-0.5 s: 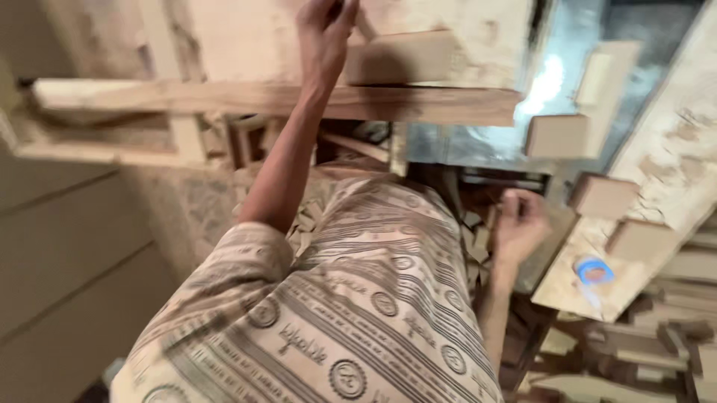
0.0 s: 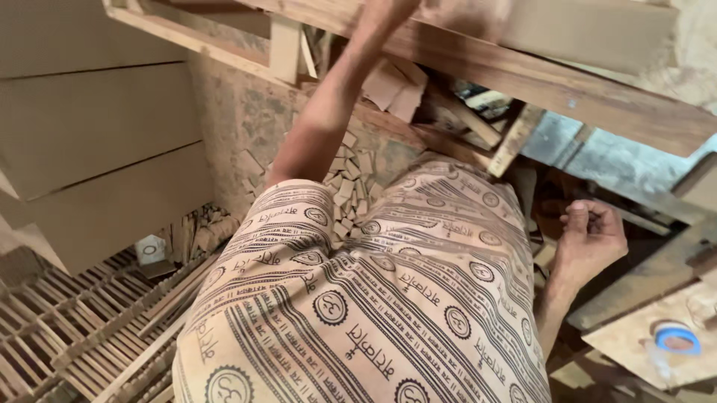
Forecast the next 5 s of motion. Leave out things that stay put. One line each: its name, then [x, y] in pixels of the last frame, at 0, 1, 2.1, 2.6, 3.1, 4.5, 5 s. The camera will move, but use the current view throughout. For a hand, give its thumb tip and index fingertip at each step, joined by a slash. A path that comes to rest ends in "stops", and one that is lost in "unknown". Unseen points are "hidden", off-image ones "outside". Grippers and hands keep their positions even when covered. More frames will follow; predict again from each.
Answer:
cream cardboard piece with handwritten numbers: hidden [423, 82] [454, 117] [472, 120] [493, 88] [525, 100] [541, 88]
left hand: outside/[416, 2] [401, 84]/[393, 67] [456, 90]/[454, 94] [497, 86]/[484, 100] [501, 83]/[515, 57] [535, 60]/[546, 44] [549, 56]/[558, 46]
right hand: [580, 198]/[579, 201] [442, 113]/[447, 103] [468, 99]/[470, 99] [483, 112]/[493, 102] [506, 96]/[518, 87] [567, 76]/[571, 80] [575, 77]/[582, 91]

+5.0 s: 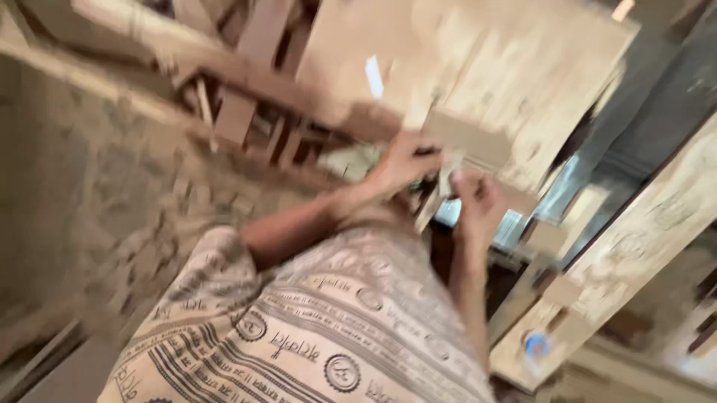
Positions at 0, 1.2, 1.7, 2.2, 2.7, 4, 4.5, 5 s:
cream cardboard piece with handwritten numbers: [441, 181] [355, 170] [370, 188] [380, 183] [393, 190] [389, 198] stops
left hand: [448, 162]/[449, 157] [339, 155]/[339, 152] [352, 164]/[340, 168] [351, 156]/[347, 157] [377, 162]/[377, 166] [389, 177]/[387, 185] [379, 189]/[374, 198] [383, 193]/[379, 202]
right hand: [459, 177]/[463, 186] [349, 166]/[353, 145] [360, 172]/[361, 164] [400, 177]/[398, 166] [398, 173]/[401, 168] [395, 190]/[399, 181] [386, 200]/[388, 191] [392, 195]/[395, 189]

